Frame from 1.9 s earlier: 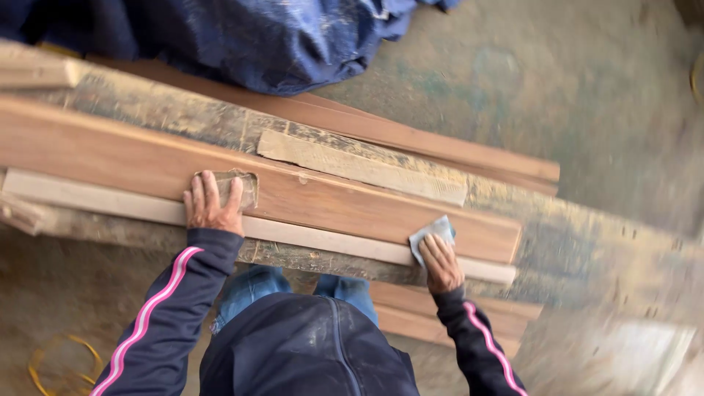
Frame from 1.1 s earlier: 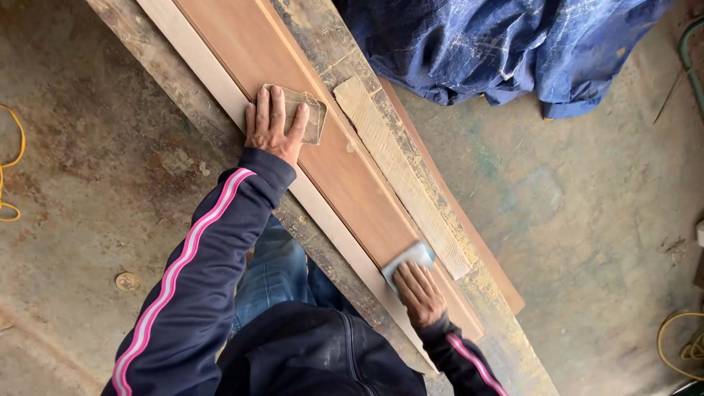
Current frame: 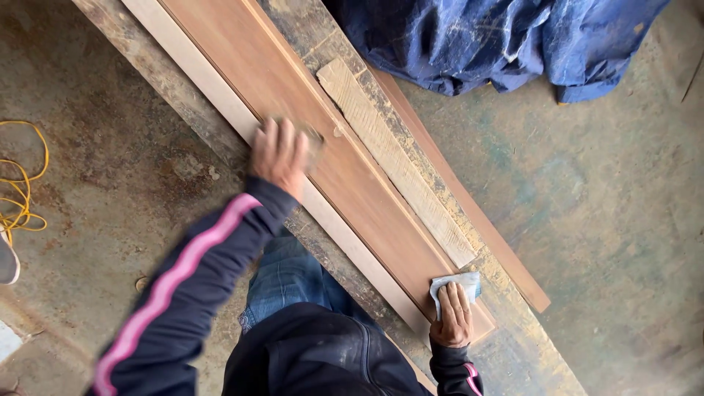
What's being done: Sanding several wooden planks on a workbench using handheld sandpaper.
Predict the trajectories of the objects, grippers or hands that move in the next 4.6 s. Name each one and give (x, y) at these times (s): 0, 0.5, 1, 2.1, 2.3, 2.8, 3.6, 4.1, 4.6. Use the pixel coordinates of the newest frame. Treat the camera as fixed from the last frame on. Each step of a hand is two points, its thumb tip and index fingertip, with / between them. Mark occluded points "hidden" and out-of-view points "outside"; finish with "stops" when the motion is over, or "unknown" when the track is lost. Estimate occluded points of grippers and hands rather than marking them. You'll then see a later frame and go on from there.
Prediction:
brown sanding block: (295, 142) (295, 148) (300, 130) (284, 106) (278, 103) (279, 102) (277, 100) (406, 276) (331, 183)
folded light blue sandpaper: (455, 291) (453, 289) (451, 293) (392, 255) (349, 199) (371, 232) (344, 187) (471, 324) (462, 320)
left hand: (305, 155)/(300, 131) (302, 166)/(302, 141) (319, 152)/(310, 129) (291, 136)/(294, 98) (287, 136)/(287, 95) (288, 135)/(290, 94) (285, 134)/(289, 92) (410, 289)/(418, 282) (334, 194)/(341, 175)
right hand: (447, 306)/(442, 288) (444, 305)/(441, 287) (444, 309)/(440, 289) (383, 278)/(379, 259) (342, 225)/(335, 206) (362, 257)/(357, 240) (333, 216)/(328, 198) (455, 330)/(457, 313) (448, 325)/(454, 313)

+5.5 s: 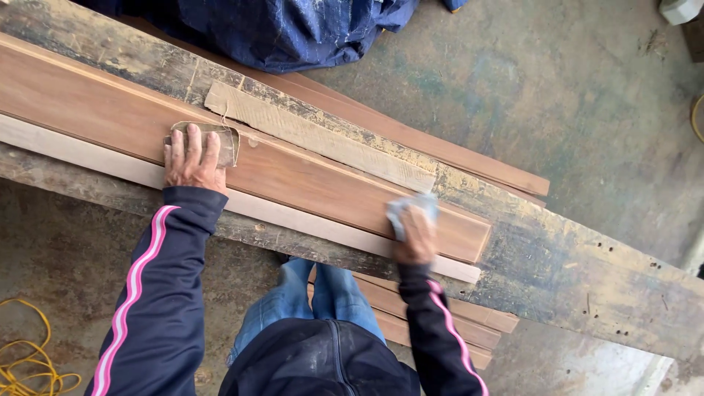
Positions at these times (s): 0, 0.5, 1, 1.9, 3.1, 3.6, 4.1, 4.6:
brown sanding block: (206, 144) (200, 139) (337, 190) (376, 195) (256, 167) (255, 168) (276, 182) (388, 230)
folded light blue sandpaper: (412, 213) (398, 204) (437, 222) (476, 237) (470, 261) (461, 256) (470, 255) (525, 280)
left hand: (222, 169)/(214, 132) (220, 162)/(212, 128) (341, 192)/(344, 178) (383, 201)/(383, 180) (260, 184)/(268, 157) (259, 184)/(267, 159) (283, 200)/(286, 167) (388, 248)/(402, 230)
right hand: (400, 224)/(403, 212) (387, 215)/(386, 195) (425, 233)/(426, 218) (463, 243)/(466, 230) (459, 271)/(459, 251) (439, 263)/(446, 250) (453, 259)/(458, 245) (517, 285)/(526, 276)

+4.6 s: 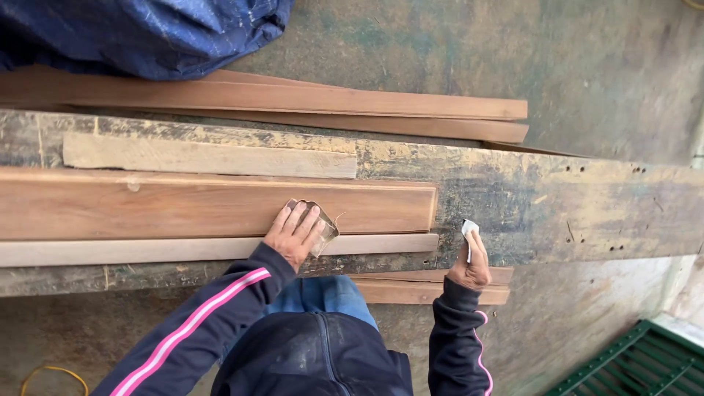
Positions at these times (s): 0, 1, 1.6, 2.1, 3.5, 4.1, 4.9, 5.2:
brown sanding block: (309, 224) (391, 205) (233, 212) (228, 212) (24, 235) (26, 232) (107, 227) (303, 242)
folded light blue sandpaper: (470, 234) (486, 230) (420, 208) (413, 212) (183, 231) (177, 239) (224, 229) (381, 223)
left hand: (315, 244)/(324, 220) (392, 216)/(402, 200) (243, 229)/(245, 200) (235, 228)/(239, 200) (58, 250)/(23, 219) (56, 244)/(27, 217) (127, 232)/(110, 212) (314, 251)/(309, 230)
right hand: (465, 242)/(469, 230) (485, 239)/(492, 226) (413, 218)/(409, 201) (401, 218)/(404, 203) (195, 257)/(171, 247) (179, 259)/(156, 251) (227, 243)/(206, 236) (373, 233)/(367, 220)

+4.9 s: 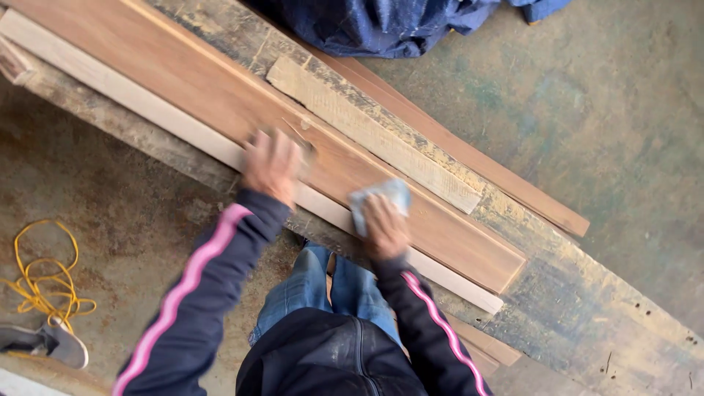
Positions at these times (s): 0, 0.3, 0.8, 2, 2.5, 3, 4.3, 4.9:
brown sanding block: (282, 153) (418, 247) (274, 160) (477, 251) (468, 256) (442, 249) (396, 215) (513, 269)
folded light blue sandpaper: (380, 205) (492, 266) (407, 199) (588, 365) (570, 324) (519, 282) (460, 242) (547, 318)
left hand: (291, 165)/(293, 143) (423, 260)/(431, 240) (285, 186)/(287, 151) (472, 266)/(494, 258) (458, 267)/(480, 258) (432, 258)/(457, 248) (387, 236)/(409, 215) (504, 279)/(527, 276)
right hand: (373, 217)/(364, 203) (479, 270)/(481, 257) (400, 216)/(401, 192) (584, 366)/(597, 363) (558, 331)/(575, 320) (502, 286)/(515, 270) (445, 250)/(455, 231) (537, 322)/(551, 316)

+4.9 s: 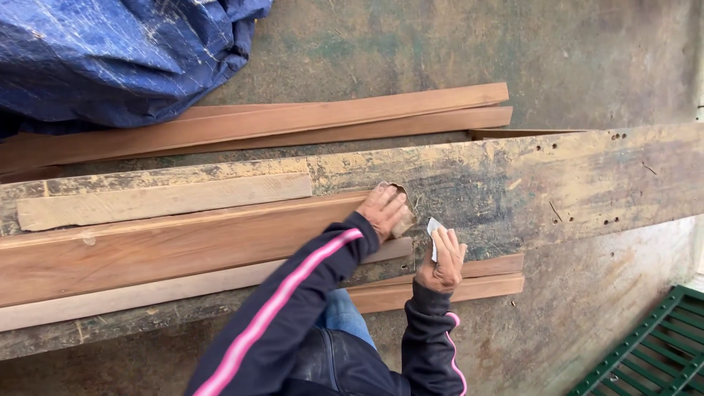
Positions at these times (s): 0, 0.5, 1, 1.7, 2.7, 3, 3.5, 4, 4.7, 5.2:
brown sanding block: (391, 208) (389, 208) (386, 214) (233, 248) outside outside (118, 236) (413, 195) (396, 207) (150, 214)
folded light blue sandpaper: (436, 234) (474, 249) (454, 226) (403, 216) (226, 216) (127, 221) (257, 210) (484, 210) (464, 238) (403, 212)
left hand: (391, 223)/(405, 206) (386, 225)/(401, 208) (386, 229)/(401, 214) (241, 270)/(245, 239) outside outside (126, 266)/(129, 229) (396, 212)/(421, 192) (384, 216)/(410, 208) (139, 231)/(167, 211)
right hand: (432, 243)/(435, 231) (471, 255)/(477, 244) (452, 234)/(455, 221) (401, 233)/(392, 210) (205, 240)/(188, 221) (133, 240)/(109, 214) (240, 220)/(243, 198) (477, 217)/(484, 209) (463, 249)/(471, 242) (385, 219)/(396, 202)

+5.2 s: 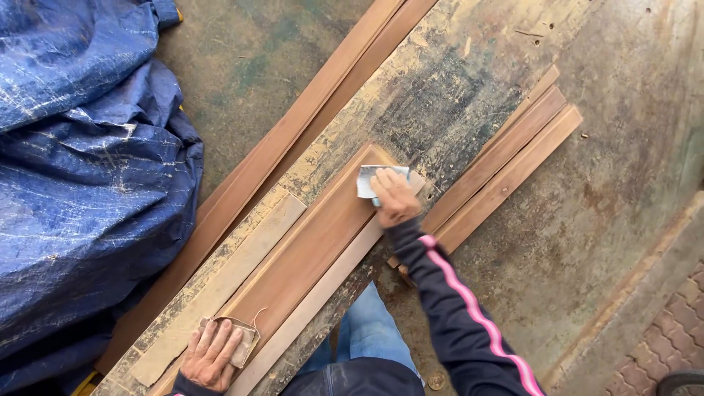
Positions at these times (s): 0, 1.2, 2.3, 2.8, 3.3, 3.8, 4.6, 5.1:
brown sanding block: (230, 340) (228, 344) (225, 342) (223, 343) (221, 338) outside outside outside
folded light blue sandpaper: (382, 183) (328, 233) (319, 236) (329, 245) (325, 239) (315, 261) outside (326, 290)
left hand: (234, 355)/(237, 330) (239, 362)/(234, 334) (229, 358)/(229, 334) (231, 359)/(228, 334) (227, 357)/(226, 329) outside outside outside
right hand: (375, 198)/(369, 182) (323, 235)/(319, 226) (317, 238)/(313, 226) (328, 251)/(321, 238) (327, 257)/(316, 238) (315, 267)/(311, 252) outside (322, 297)/(317, 287)

